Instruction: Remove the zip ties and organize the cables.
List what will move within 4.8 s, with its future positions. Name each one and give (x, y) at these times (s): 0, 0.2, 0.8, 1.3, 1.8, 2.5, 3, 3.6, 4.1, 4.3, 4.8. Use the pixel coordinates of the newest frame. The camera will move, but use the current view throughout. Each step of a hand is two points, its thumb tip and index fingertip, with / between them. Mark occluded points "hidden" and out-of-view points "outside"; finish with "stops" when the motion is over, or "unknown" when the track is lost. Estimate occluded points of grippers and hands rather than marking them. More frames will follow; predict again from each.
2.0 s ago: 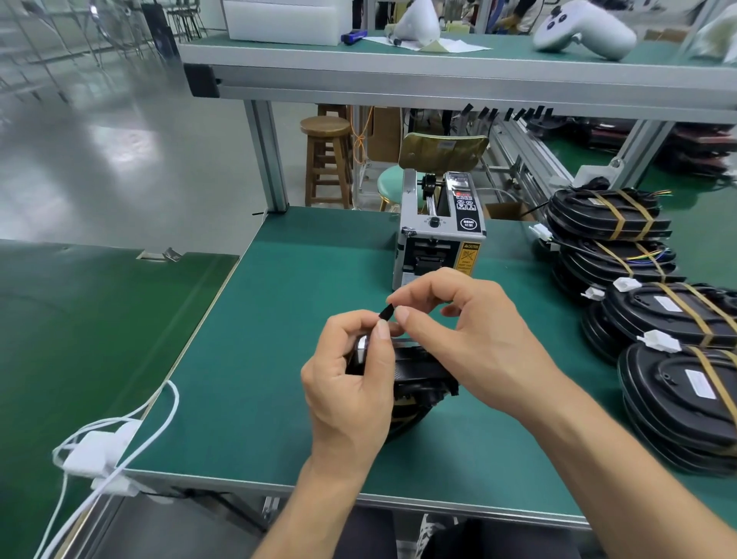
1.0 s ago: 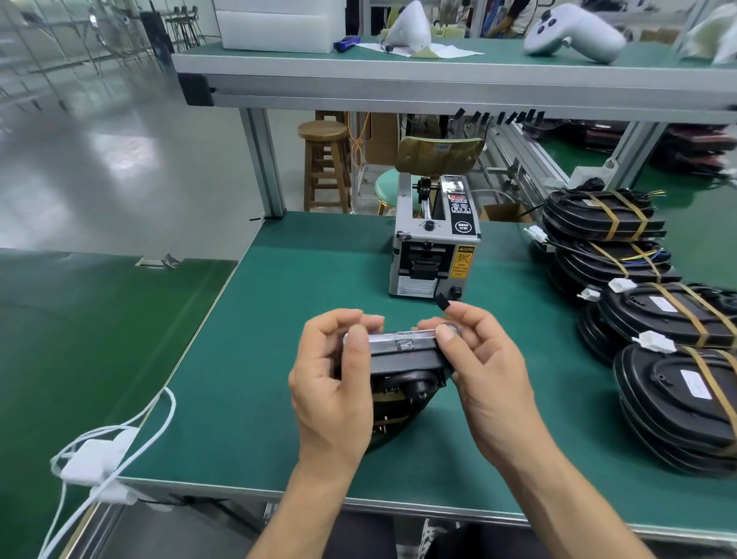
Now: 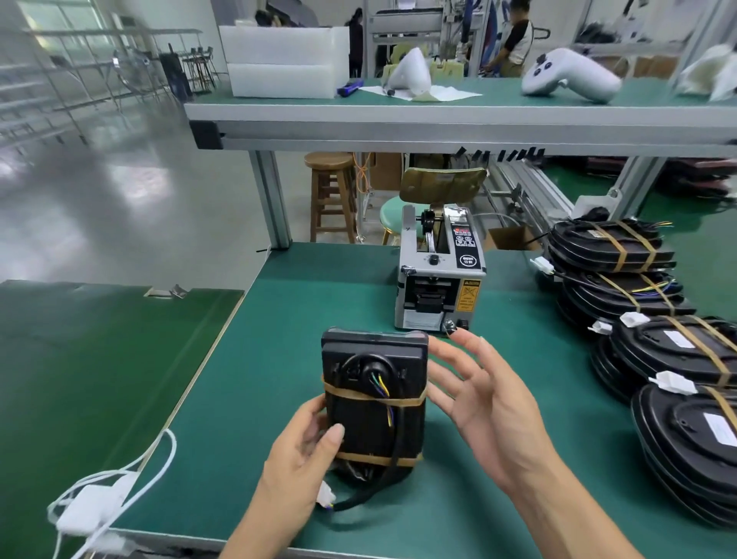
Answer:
black rubber-banded lamp unit with cable: (374, 403) (363, 396) hidden hidden (367, 270) stops
black rubber-banded lamp unit with cable: (700, 436) (700, 436) (700, 436) (700, 436) (700, 436) (700, 436) (707, 438) (488, 346) (421, 399) (413, 417) (426, 430)
small piece of black tape: (449, 328) (465, 338) hidden hidden hidden hidden hidden (626, 363) (441, 329) (421, 348) (430, 372)
left hand: (342, 429)/(335, 398) (332, 416)/(353, 411) unknown
right hand: (473, 341)/(449, 333) (491, 361)/(465, 350) unknown

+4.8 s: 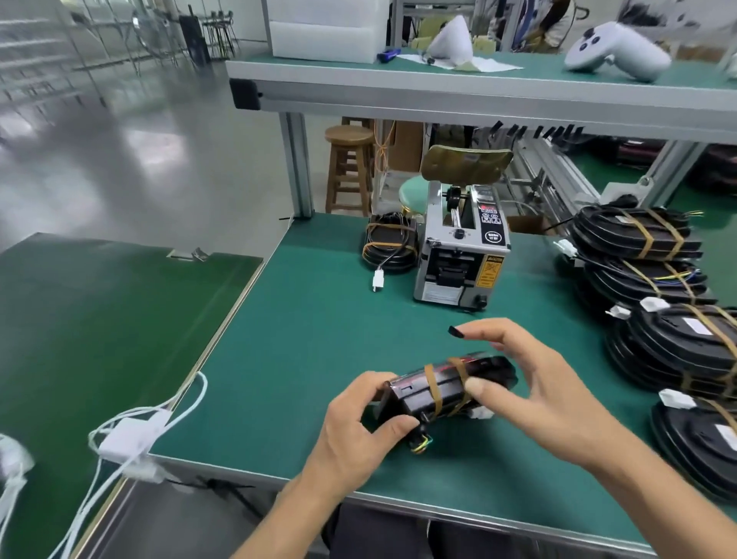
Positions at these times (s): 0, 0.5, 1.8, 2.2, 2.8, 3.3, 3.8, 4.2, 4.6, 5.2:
black rubber-banded lamp unit with cable: (443, 390) (414, 405) (412, 408) (411, 404) (420, 400) (418, 401) (435, 398) (420, 389) stops
small piece of black tape: (456, 332) (413, 392) hidden hidden hidden hidden hidden hidden hidden hidden
left hand: (412, 406)/(403, 378) (415, 411)/(403, 386) (418, 415)/(403, 392) (417, 416)/(404, 389) (417, 414)/(407, 388) (417, 416)/(405, 388) (418, 420)/(402, 393) (391, 409)/(375, 389) (399, 413)/(382, 392) (399, 413)/(383, 394)
right hand: (470, 380)/(461, 337) (417, 385)/(422, 397) (418, 395)/(427, 409) (414, 391)/(434, 408) (398, 384)/(413, 368) (410, 377)/(412, 376) (451, 315)/(447, 313) (467, 277)/(460, 270) (460, 269)/(457, 267) (450, 294)/(456, 294)

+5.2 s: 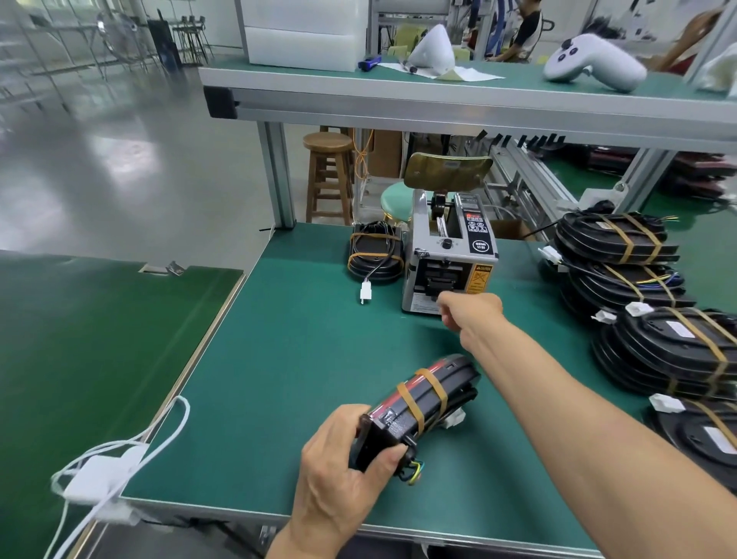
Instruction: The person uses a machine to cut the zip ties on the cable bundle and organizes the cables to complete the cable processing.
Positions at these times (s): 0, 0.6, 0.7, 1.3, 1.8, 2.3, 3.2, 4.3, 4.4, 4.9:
black rubber-banded lamp unit with cable: (417, 407) (422, 409) (421, 408) (422, 411) (421, 409) (421, 410) (421, 412) (375, 400) (369, 400) (370, 406)
small piece of black tape: hidden (462, 350) (460, 359) (453, 367) (451, 368) (452, 367) hidden hidden hidden hidden
left hand: (397, 439)/(377, 417) (395, 438)/(377, 419) (395, 440)/(378, 418) (397, 441)/(381, 420) (397, 441)/(381, 421) (397, 439)/(378, 419) (397, 441)/(382, 419) (370, 449)/(358, 413) (362, 449)/(349, 411) (365, 445)/(347, 400)
right hand: (439, 306)/(446, 306) (461, 347)/(472, 357) (462, 356)/(471, 364) (455, 369)/(457, 373) (456, 368)/(460, 375) (454, 372)/(460, 375) (436, 370)/(449, 349) (429, 312)/(424, 301) (462, 289)/(454, 285) (449, 287)/(454, 273)

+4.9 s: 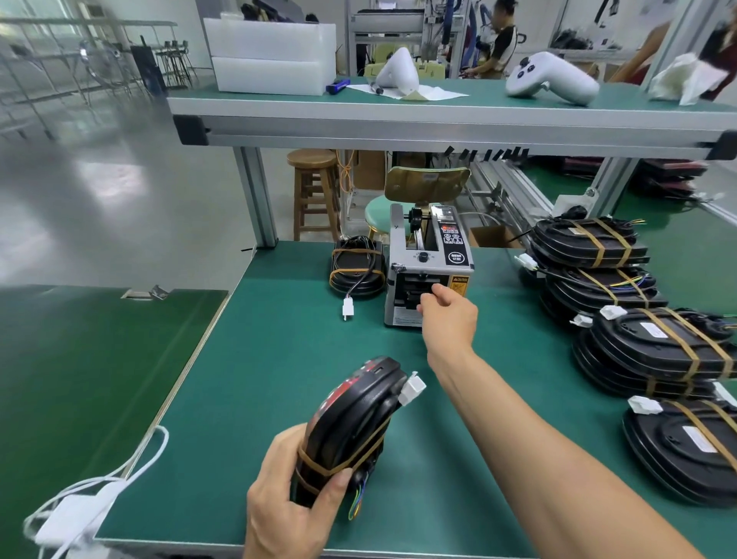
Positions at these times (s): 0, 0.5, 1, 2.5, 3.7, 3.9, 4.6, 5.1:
small piece of black tape: hidden hidden hidden (440, 326) (396, 386) stops
right hand: (429, 300)/(433, 285) (428, 294)/(423, 292) (425, 291)/(421, 290) (443, 335)/(441, 331) (396, 382)/(403, 388) (396, 386)/(408, 390) (395, 387)/(423, 392) (402, 383)/(414, 393)

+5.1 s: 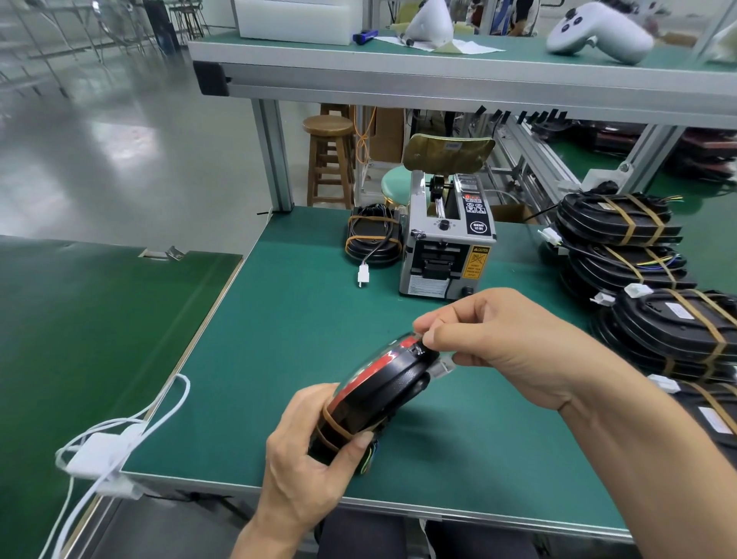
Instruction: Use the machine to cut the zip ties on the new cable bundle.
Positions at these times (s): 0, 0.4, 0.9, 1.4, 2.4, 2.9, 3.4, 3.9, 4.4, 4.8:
right hand: (421, 344)/(431, 354) (417, 344)/(440, 355) (415, 351)/(443, 365) (420, 348)/(457, 362) (419, 352)/(431, 362) (419, 352)/(431, 361) (420, 355)/(434, 362) (423, 339)/(428, 345) (418, 330)/(427, 343) (398, 346)/(406, 326)

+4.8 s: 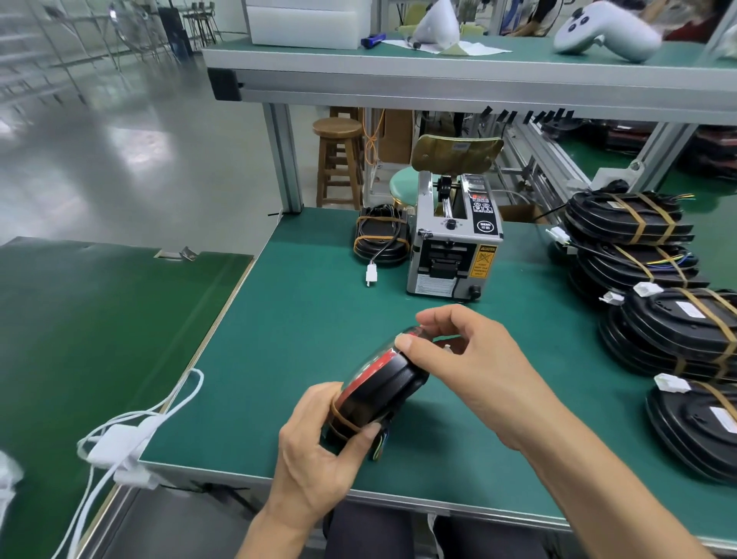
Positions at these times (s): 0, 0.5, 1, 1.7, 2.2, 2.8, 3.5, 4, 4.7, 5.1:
black rubber-banded lamp unit with cable: (374, 388) (379, 379) (421, 336) (403, 350) (382, 353) (383, 361) stops
small piece of black tape: hidden hidden hidden hidden hidden hidden hidden hidden (463, 279) (456, 304)
left hand: (371, 416)/(355, 397) (375, 407)/(359, 385) (412, 372)/(401, 335) (412, 365)/(397, 302) (372, 381)/(352, 336) (355, 401)/(350, 355) (355, 405)/(355, 356) stops
right hand: (403, 340)/(412, 323) (400, 314)/(405, 320) (460, 285)/(458, 305) (415, 293)/(422, 293) (357, 371)/(373, 318) (461, 273)/(451, 265) (451, 259)/(447, 258) (454, 285)/(444, 289) (468, 293)/(461, 297) (470, 305)/(457, 323)

